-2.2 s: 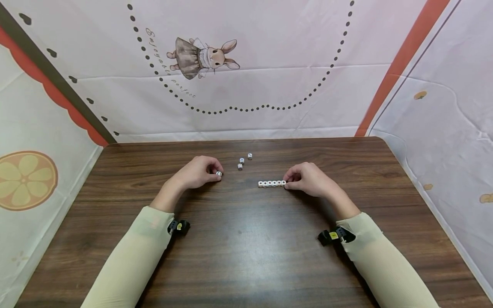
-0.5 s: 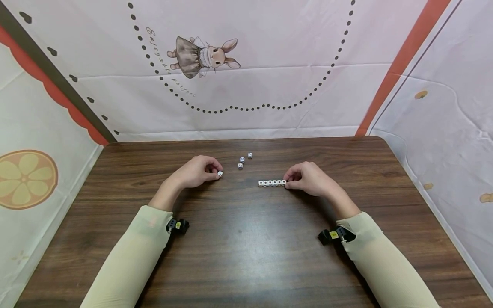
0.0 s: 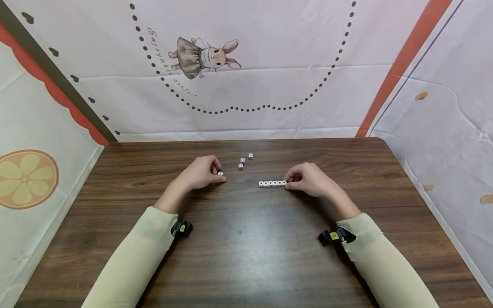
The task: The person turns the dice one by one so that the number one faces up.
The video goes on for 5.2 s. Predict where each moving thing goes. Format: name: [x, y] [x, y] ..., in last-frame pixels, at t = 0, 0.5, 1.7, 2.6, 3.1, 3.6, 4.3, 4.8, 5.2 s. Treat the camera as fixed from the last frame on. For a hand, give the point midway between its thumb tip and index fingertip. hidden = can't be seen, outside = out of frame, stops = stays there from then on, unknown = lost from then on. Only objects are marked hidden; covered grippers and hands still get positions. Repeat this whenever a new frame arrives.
small white die: [220, 174] [220, 174] [221, 173] [221, 175] [222, 175] [227, 176] [240, 179] [251, 182] [256, 183]
left hand: [219, 175] [219, 176] [218, 176] [217, 177] [218, 177] [222, 179] [236, 182] [247, 184] [252, 185]

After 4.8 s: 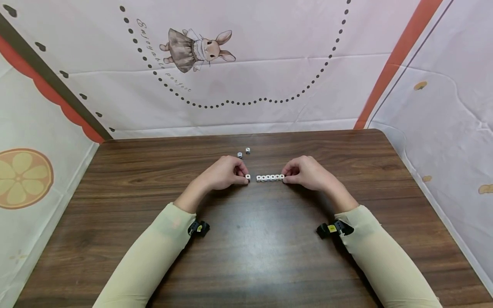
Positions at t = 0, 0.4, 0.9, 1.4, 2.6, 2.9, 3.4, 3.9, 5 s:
small white die: hidden hidden hidden hidden [238, 161] [238, 162] [234, 163] [231, 163] [226, 165]
left hand: [244, 180] [249, 181] [250, 181] [244, 175] [237, 163] [237, 165] [233, 165] [227, 165] [224, 165]

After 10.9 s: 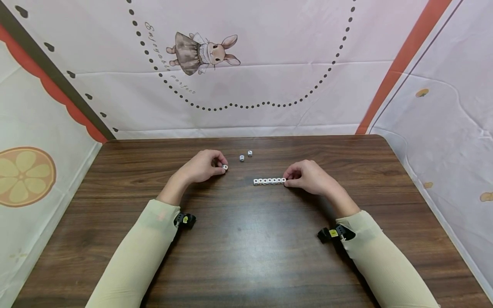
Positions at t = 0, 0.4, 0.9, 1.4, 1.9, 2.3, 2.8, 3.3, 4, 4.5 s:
small white die: [226, 167] [225, 167] [224, 169] [224, 170] [225, 170] [228, 172] [237, 176] [246, 181] [251, 181] [251, 181]
left hand: [222, 168] [221, 169] [220, 170] [220, 171] [220, 171] [224, 173] [233, 178] [241, 183] [247, 184] [247, 183]

